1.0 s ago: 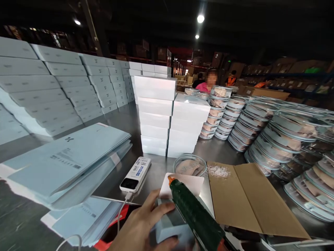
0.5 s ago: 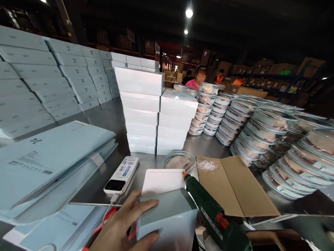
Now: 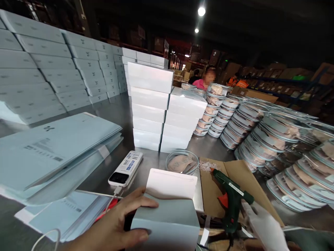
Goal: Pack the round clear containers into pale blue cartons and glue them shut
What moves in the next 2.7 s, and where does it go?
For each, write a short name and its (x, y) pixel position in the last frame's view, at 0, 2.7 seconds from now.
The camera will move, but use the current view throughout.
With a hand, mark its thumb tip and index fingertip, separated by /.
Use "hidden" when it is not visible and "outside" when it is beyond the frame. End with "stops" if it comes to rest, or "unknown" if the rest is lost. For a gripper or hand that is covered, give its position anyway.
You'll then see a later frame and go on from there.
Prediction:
green hot glue gun: (231, 197) (223, 186)
pale blue carton: (167, 223) (171, 188)
round clear container: (182, 163) (202, 149)
left hand: (142, 232)/(151, 203) (152, 198)/(164, 158)
right hand: (233, 195)/(234, 198) (230, 127)/(215, 129)

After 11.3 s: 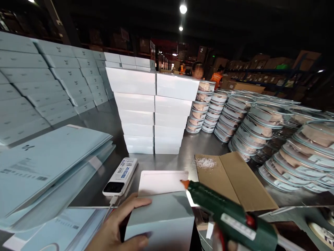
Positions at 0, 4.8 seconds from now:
pale blue carton: (161, 220) (177, 191)
left hand: (147, 234)/(151, 203) (146, 209)/(159, 161)

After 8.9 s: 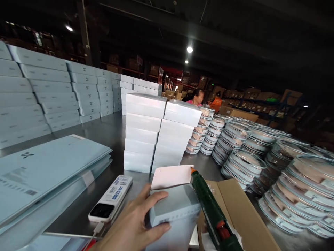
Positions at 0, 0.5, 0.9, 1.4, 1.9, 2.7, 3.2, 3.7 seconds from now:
green hot glue gun: hidden (226, 214) (215, 208) stops
pale blue carton: (175, 213) (165, 218) (164, 220) (161, 216) (214, 102) (146, 85) stops
pale blue carton: (44, 171) (44, 171) (44, 171) (44, 171) (44, 171) (23, 173) (109, 221) (164, 209)
left hand: (162, 223)/(168, 194) (142, 234)/(157, 203) (145, 237)/(153, 204) (144, 223)/(151, 208) (109, 172)/(115, 161) (29, 135)/(16, 136) (94, 209)/(78, 207) (146, 226)/(160, 186)

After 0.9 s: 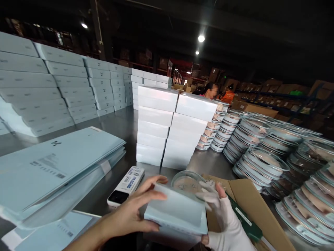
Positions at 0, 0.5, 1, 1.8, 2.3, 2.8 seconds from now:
pale blue carton: (176, 215) (173, 211) (239, 93) (159, 75) stops
pale blue carton: (60, 162) (60, 162) (60, 162) (52, 159) (126, 216) (181, 210)
left hand: (158, 229)/(165, 198) (157, 216)/(164, 202) (124, 164)/(129, 154) (55, 126)/(45, 126) (112, 200)/(97, 196) (160, 221)/(172, 182)
right hand: (204, 235)/(214, 183) (194, 226)/(195, 197) (196, 126)/(217, 91) (186, 175)/(179, 150) unknown

